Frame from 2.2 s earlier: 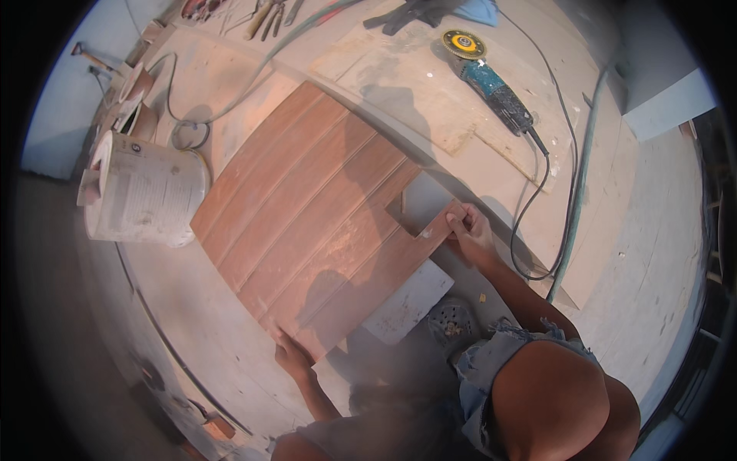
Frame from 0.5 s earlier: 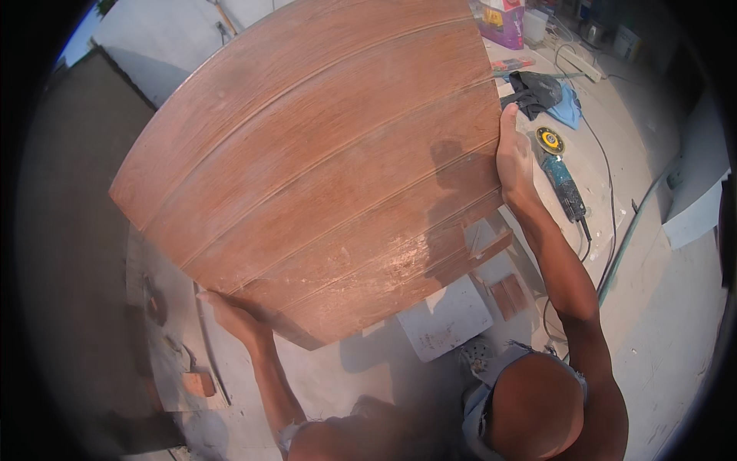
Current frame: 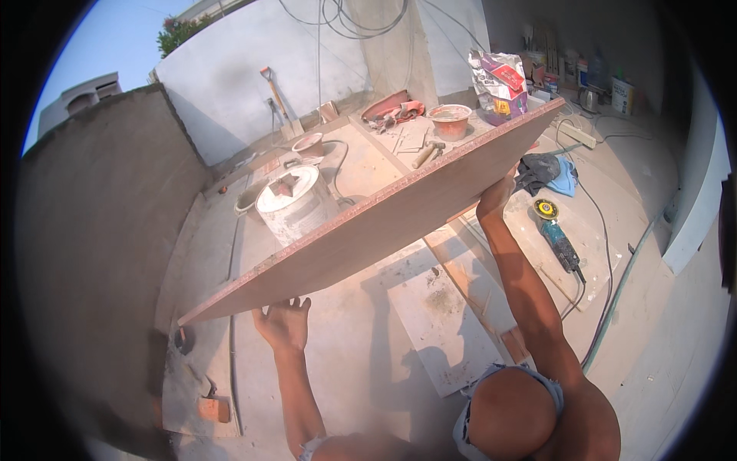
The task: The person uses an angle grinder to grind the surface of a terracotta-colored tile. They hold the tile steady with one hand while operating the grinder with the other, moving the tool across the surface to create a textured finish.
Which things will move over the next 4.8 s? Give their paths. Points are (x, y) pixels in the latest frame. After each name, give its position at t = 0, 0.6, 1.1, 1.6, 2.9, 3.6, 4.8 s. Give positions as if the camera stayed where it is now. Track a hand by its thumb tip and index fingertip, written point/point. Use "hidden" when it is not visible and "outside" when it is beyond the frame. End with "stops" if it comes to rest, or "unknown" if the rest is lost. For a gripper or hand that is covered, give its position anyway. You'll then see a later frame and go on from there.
large terracotta tile with a notch: (378, 221) (389, 294) (419, 312) (424, 323) (431, 325) stops
left hand: (252, 293)/(277, 273) (276, 307)/(291, 297) (340, 334)/(337, 324) (354, 352)/(352, 345) (366, 354)/(366, 349) (332, 349)/(331, 351) (566, 307)/(545, 281)
right hand: (519, 158)/(488, 168) (458, 205)/(444, 199) (479, 264)/(479, 265) (477, 280)/(485, 286) (507, 288)/(513, 274) (576, 225)/(586, 221) (521, 262)/(530, 249)

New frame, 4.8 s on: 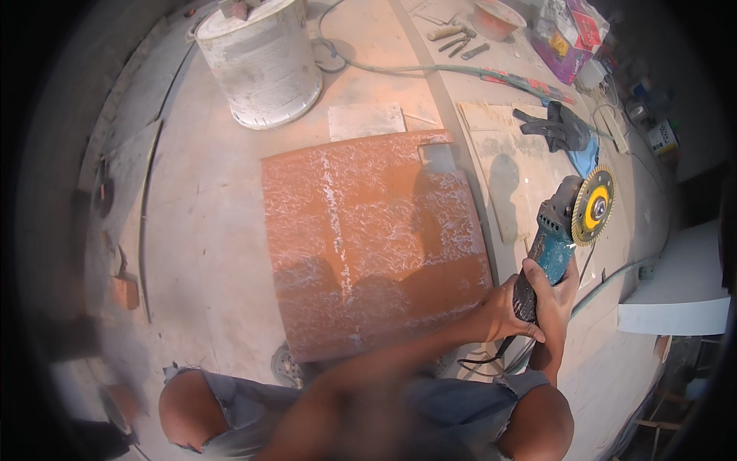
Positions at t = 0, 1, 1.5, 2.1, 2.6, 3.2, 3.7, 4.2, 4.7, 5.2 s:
teal angle grinder with yellow disc: (553, 248) (535, 238) (506, 207) (472, 183) (468, 183) stops
left hand: (538, 337)/(527, 278) (500, 313)/(491, 268) (490, 290)/(474, 250) (301, 207)/(261, 200) (316, 210)/(265, 198) (316, 210)/(266, 197) unknown
right hand: (528, 262)/(539, 245) (507, 252)/(510, 243) (481, 226)/(484, 224) (457, 205)/(461, 205) stops

